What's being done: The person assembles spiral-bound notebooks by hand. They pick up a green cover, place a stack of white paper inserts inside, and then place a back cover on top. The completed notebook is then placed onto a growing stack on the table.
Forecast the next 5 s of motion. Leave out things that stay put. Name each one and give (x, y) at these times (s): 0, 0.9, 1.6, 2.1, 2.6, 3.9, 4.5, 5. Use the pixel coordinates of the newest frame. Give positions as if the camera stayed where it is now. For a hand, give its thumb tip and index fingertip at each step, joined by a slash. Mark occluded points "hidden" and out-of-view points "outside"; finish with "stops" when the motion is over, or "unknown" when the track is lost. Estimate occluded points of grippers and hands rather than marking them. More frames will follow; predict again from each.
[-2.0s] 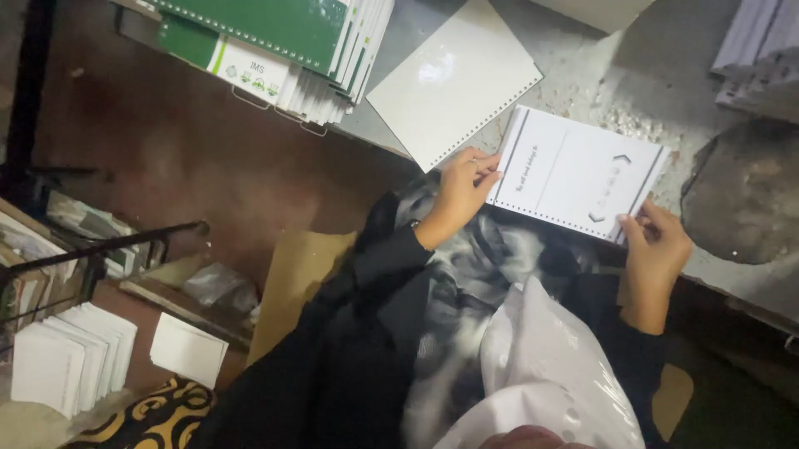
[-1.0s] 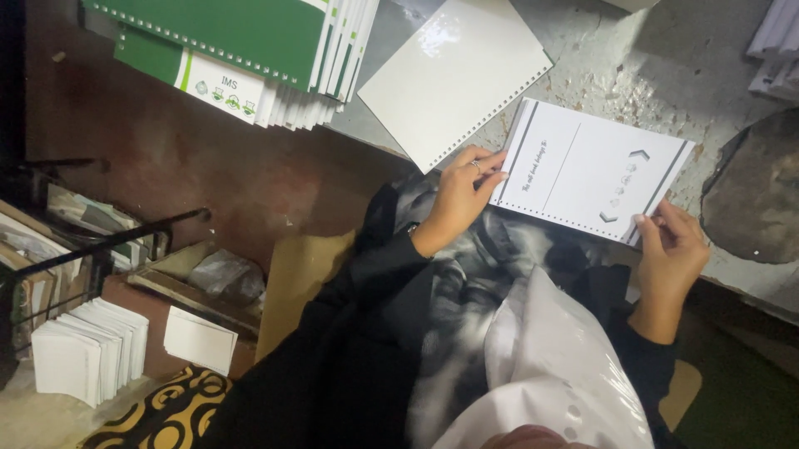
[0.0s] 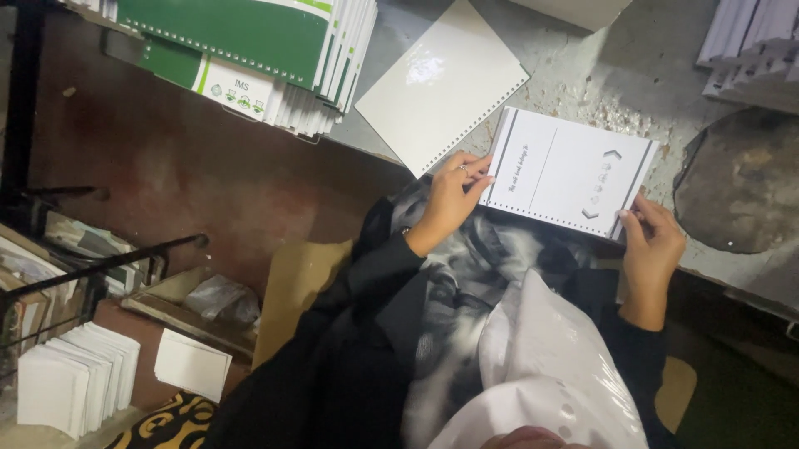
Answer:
white punched paper stack: (569, 173) (592, 214) (599, 340) outside outside hidden hidden hidden
green and white notebook cover: (441, 89) (441, 89) (438, 104) (537, 158) (550, 228) (563, 170) stops
left hand: (492, 180)/(492, 157) (491, 180)/(492, 159) (416, 184)/(421, 155) (451, 213)/(455, 209) (462, 235)/(459, 213) (492, 172)/(486, 166) stops
right hand: (625, 213)/(638, 193) (627, 215)/(638, 194) (636, 234)/(639, 216) (479, 268)/(503, 237) (627, 255)/(651, 239) (612, 187)/(648, 179) stops

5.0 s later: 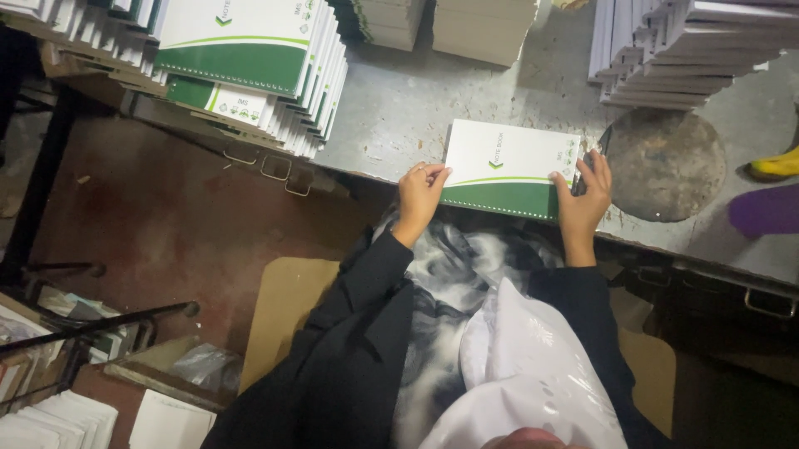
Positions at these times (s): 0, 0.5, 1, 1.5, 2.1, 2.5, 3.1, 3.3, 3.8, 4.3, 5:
green and white notebook cover: (511, 170) (510, 169) (507, 164) (500, 174) (490, 205) (491, 212) (520, 168) (513, 166) (407, 224) (306, 133) (248, 22)
left hand: (450, 171)/(445, 167) (437, 186)/(435, 193) (453, 195)/(457, 205) (451, 201)/(450, 205) (442, 211)/(439, 206) (440, 206)/(432, 193) (446, 169)/(450, 158) (439, 171)/(438, 167) (333, 210)/(342, 200) (128, 131)/(198, 116) (193, 109)/(130, 83)
right hand: (549, 175)/(575, 161) (585, 208)/(602, 187) (506, 226)/(514, 196) (511, 219)/(504, 209) (561, 225)/(577, 218) (531, 238)/(541, 226) (563, 194)/(563, 185) (554, 200)/(563, 185) (445, 201)/(427, 173) (317, 147)/(313, 127) (262, 38)/(298, 29)

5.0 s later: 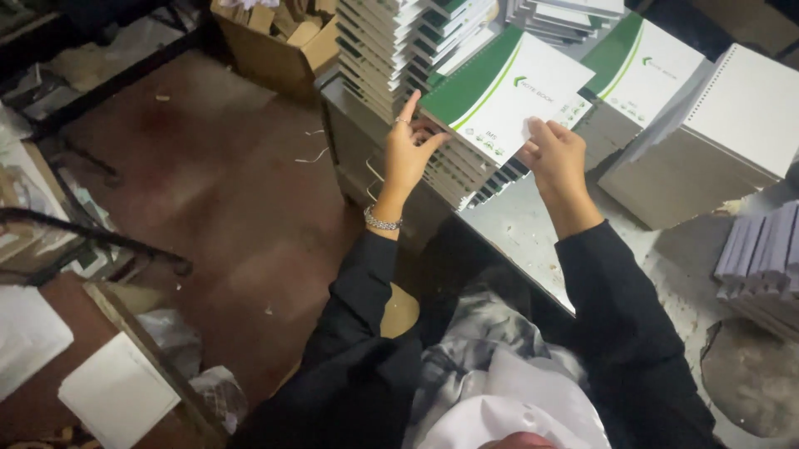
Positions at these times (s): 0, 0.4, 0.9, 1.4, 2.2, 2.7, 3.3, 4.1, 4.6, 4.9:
green and white notebook cover: (642, 69) (642, 69) (642, 69) (646, 65) (583, 295) (557, 254) (557, 223) stops
plain white back cover: (747, 110) (747, 110) (747, 110) (747, 110) (747, 110) (773, 124) (719, 349) (728, 338) (765, 364) (765, 364)
left hand: (446, 134)/(415, 89) (447, 130)/(418, 88) (440, 130)/(413, 89) (430, 116)/(416, 90) (571, 309)/(556, 291) (526, 263)/(511, 252) (548, 271)/(519, 240) (603, 328)/(622, 315) (598, 328)/(617, 313) (620, 328)/(630, 309)
right hand: (532, 117)/(545, 123) (569, 97)/(547, 126) (622, 106)/(623, 92) (646, 119)/(636, 109) (646, 280)/(634, 278) (767, 162)/(760, 166) (764, 396)/(743, 386) outside outside unknown

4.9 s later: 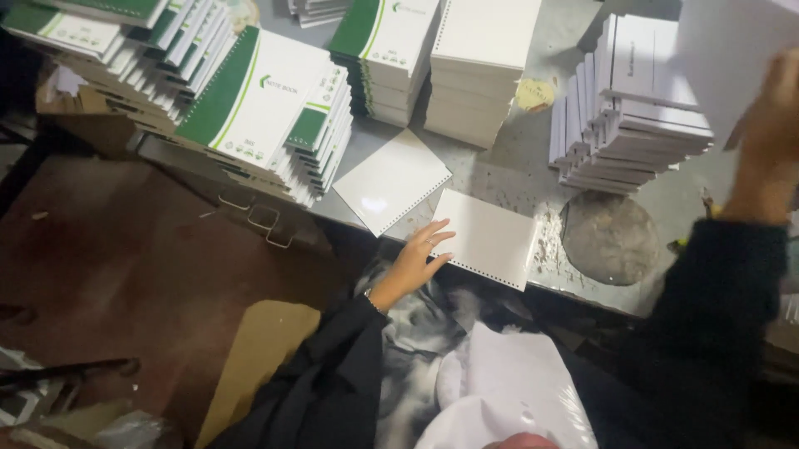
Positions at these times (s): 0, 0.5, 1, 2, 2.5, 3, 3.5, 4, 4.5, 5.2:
white punched paper stack: (603, 132) (478, 242) (461, 232) (497, 233) (493, 239) (495, 239) (498, 230) stops
left hand: (452, 255)/(455, 234) (483, 292)/(465, 235) (459, 284)/(455, 257) (442, 221)/(451, 211) (446, 218)/(454, 204) (444, 218)/(449, 202) (444, 216)/(449, 205) (441, 221)/(446, 206) (439, 223)/(444, 206) (435, 221)/(444, 208)

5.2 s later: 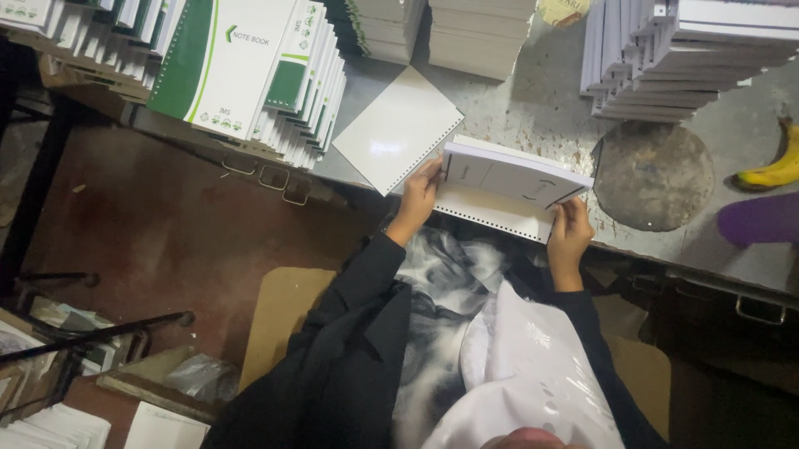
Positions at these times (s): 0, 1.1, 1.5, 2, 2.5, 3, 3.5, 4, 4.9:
left hand: (440, 170)/(449, 154) (441, 170)/(449, 157) (441, 170)/(448, 157) (446, 180)/(444, 168) stops
right hand: (561, 206)/(564, 193) (564, 206)/(565, 194) (566, 206)/(570, 193) (550, 215)/(557, 203) stops

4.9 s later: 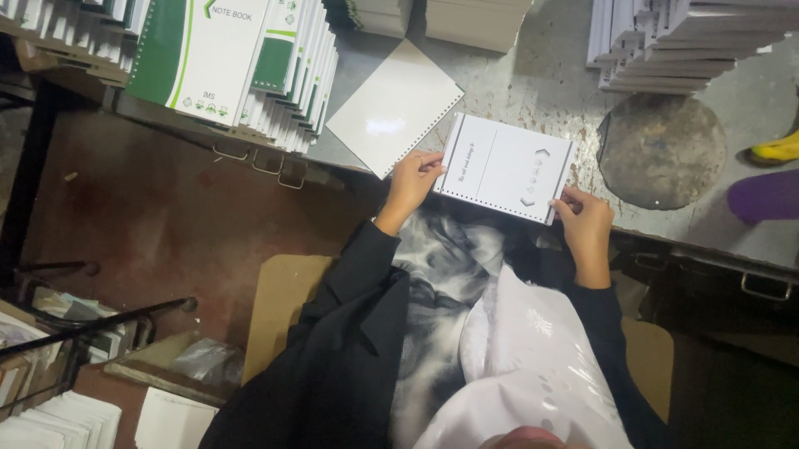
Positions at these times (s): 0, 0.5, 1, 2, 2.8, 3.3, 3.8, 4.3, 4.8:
green and white notebook cover: (395, 107) (395, 107) (395, 107) (376, 124) (474, 144) (519, 152) (510, 156) stops
left hand: (446, 167)/(441, 153) (440, 166)/(442, 154) (439, 165)/(441, 155) (378, 177)/(380, 159) (460, 218)/(443, 192) (447, 162)/(442, 149) (443, 165)/(438, 153) (443, 165)/(437, 155) (439, 175)/(444, 184)
right hand: (555, 202)/(565, 190) (554, 202)/(565, 190) (556, 202)/(564, 190) (530, 212)/(524, 198) (512, 213)/(525, 197) (568, 185)/(587, 171) (552, 187)/(570, 172) (554, 189)/(574, 173) (562, 212)/(560, 212)

